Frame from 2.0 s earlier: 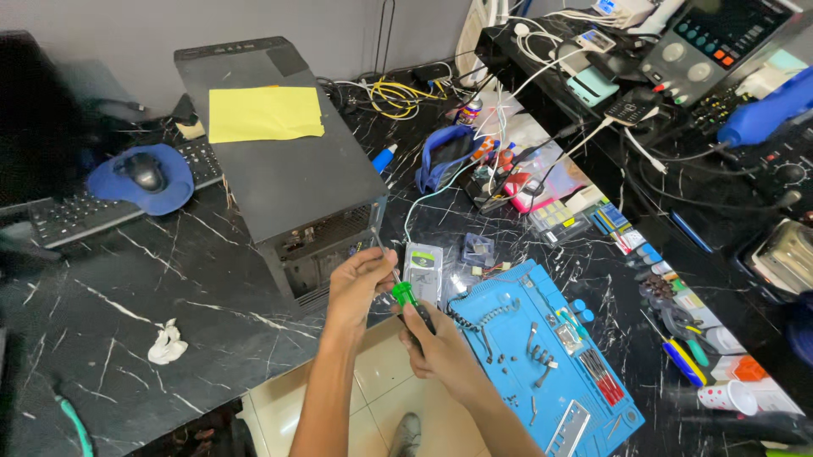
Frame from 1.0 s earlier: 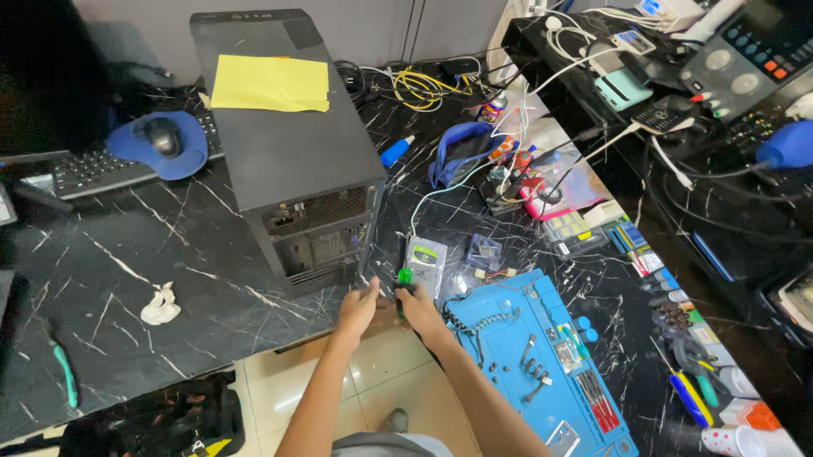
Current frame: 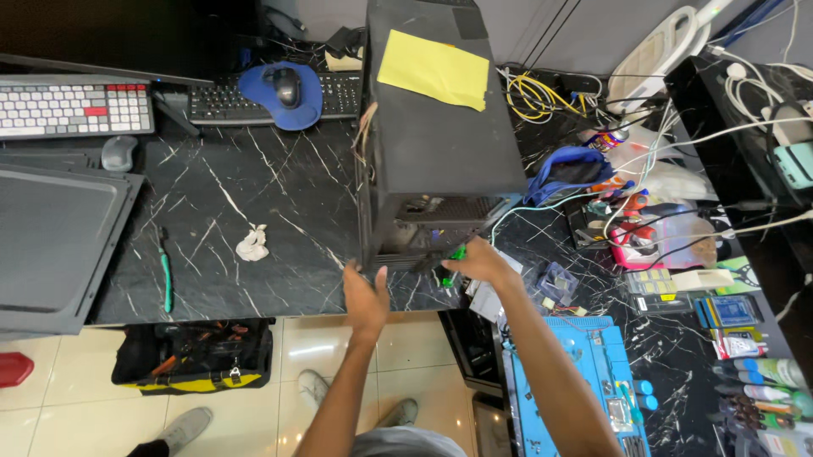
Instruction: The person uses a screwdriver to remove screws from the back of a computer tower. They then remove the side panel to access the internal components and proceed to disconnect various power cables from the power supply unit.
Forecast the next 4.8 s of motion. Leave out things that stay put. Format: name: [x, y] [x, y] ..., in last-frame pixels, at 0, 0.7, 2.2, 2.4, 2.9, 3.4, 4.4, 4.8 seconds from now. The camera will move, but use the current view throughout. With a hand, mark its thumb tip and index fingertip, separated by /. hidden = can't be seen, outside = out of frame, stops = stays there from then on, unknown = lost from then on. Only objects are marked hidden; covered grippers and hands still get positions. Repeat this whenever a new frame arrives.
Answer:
black computer tower: [438, 137] [397, 127] [389, 126] [392, 133] [375, 125] [347, 106] [352, 99] [355, 101]
bundle of multicolored power cables: [365, 133] [365, 133] [365, 133] [365, 133] [365, 133] [365, 133] [393, 196] [389, 198]
left hand: [383, 269]/[354, 262] [324, 239]/[286, 228] [297, 238]/[254, 224] [379, 256]/[300, 219] [386, 235]/[301, 199] [325, 234]/[275, 171] [388, 159]/[363, 157] [368, 184]/[370, 180]
right hand: [444, 268]/[455, 249] [389, 275]/[407, 278] [324, 301]/[319, 293] [389, 273]/[389, 272] [449, 128]/[482, 90] [440, 126]/[440, 102] [440, 150]/[452, 138] [430, 153]/[456, 151]

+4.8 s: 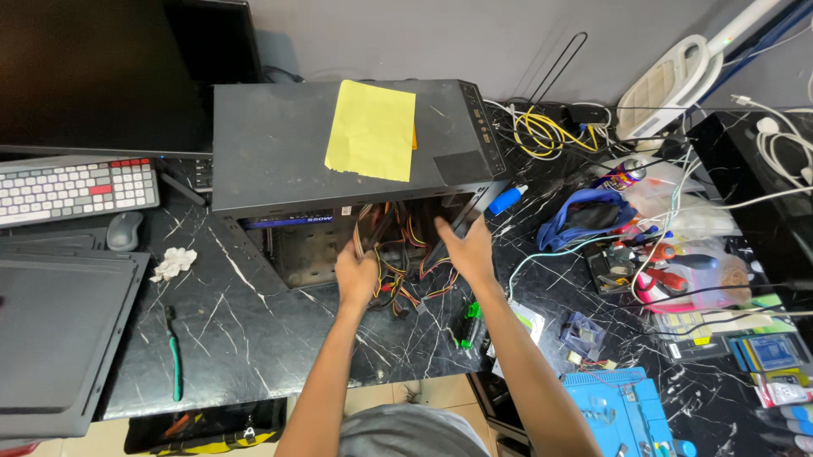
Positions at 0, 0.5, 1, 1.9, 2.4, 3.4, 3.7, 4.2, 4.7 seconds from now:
black computer tower: [356, 175] [349, 176] [349, 176] [349, 176] [349, 176] [349, 176] [349, 176] [346, 153] [342, 136]
bundle of multicolored power cables: [396, 256] [389, 253] [377, 272] [384, 277] [380, 275] [387, 196] stops
left hand: [374, 252]/[375, 246] [387, 277]/[387, 253] [343, 258]/[343, 250] [337, 252]/[324, 229] [345, 272]/[347, 272] [356, 280]/[318, 257] [262, 240]/[211, 235] [239, 173]/[220, 162] [235, 108]/[225, 109]
right hand: [437, 223]/[464, 214] [386, 243]/[388, 251] [401, 248]/[400, 270] [399, 282]/[399, 281] [399, 285]/[398, 284] [446, 266]/[456, 256] [460, 217]/[514, 176] [448, 169]/[498, 124] [433, 137]/[466, 95]

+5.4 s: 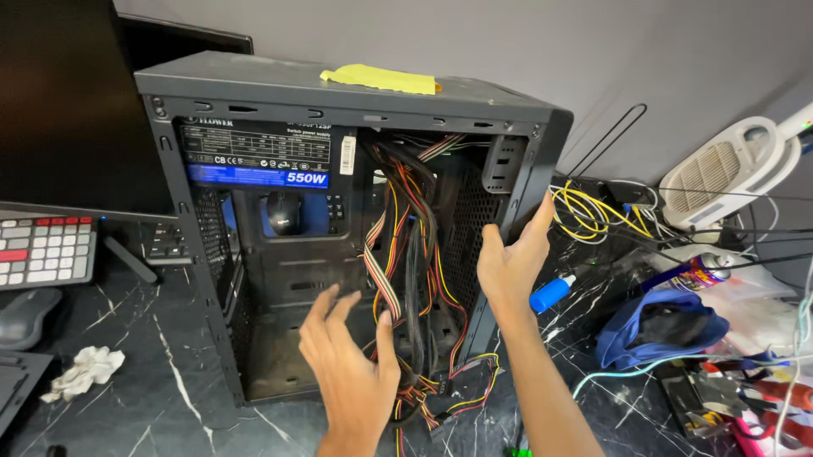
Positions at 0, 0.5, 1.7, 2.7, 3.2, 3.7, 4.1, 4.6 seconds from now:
black computer tower: [349, 228] [343, 236] [357, 270] stops
bundle of multicolored power cables: [413, 286] [413, 286] [441, 357] [433, 378] [447, 377] [437, 353] [436, 370] [427, 356]
left hand: [386, 315]/[354, 292] [451, 328]/[406, 283] [442, 270]/[452, 274] [423, 336]/[415, 332] [446, 398]/[452, 338] [454, 351]/[462, 374] [487, 386]/[485, 388] [477, 440]/[475, 406]
right hand: [496, 230]/[542, 186] [506, 269]/[552, 219] [496, 361]/[523, 335] [476, 294]/[471, 271] [499, 276]/[484, 284] [447, 397]/[454, 402] [477, 425]/[469, 412] [508, 411]/[499, 378]

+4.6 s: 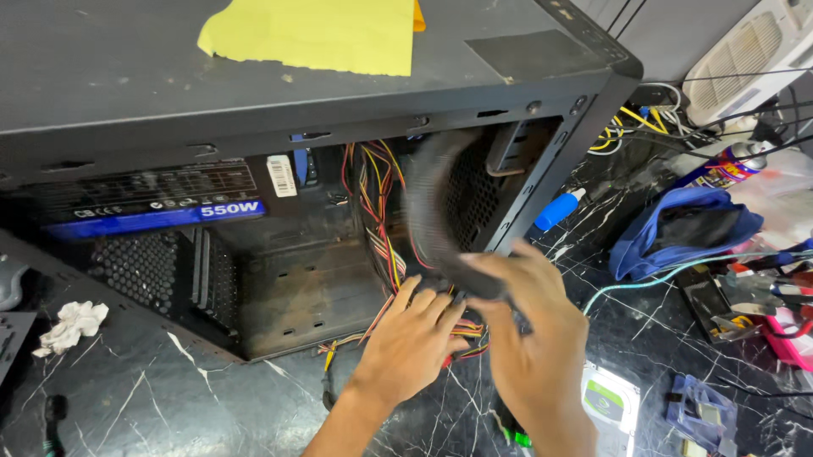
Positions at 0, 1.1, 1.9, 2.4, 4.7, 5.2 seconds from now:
black computer tower: [299, 159] [299, 159] [299, 159] [299, 159] [259, 200] [290, 180]
left hand: [467, 347]/[464, 314] [400, 301]/[400, 258] [372, 163]/[351, 121] [280, 213]/[225, 162] [107, 171]/[94, 137] unknown
right hand: [482, 295]/[474, 265] [445, 270]/[425, 310] [420, 120]/[425, 126] [433, 91]/[429, 103] unknown

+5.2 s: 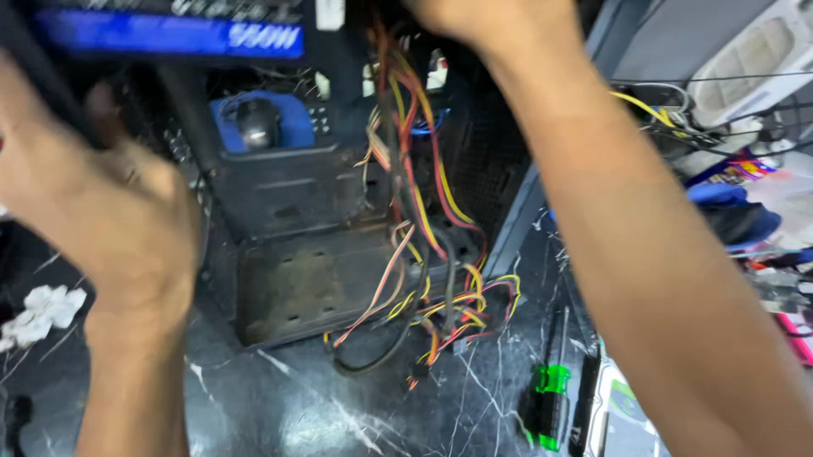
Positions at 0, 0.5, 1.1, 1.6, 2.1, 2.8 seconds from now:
black computer tower: [310, 163] [328, 152] [326, 144] [338, 146] [335, 145] [337, 139]

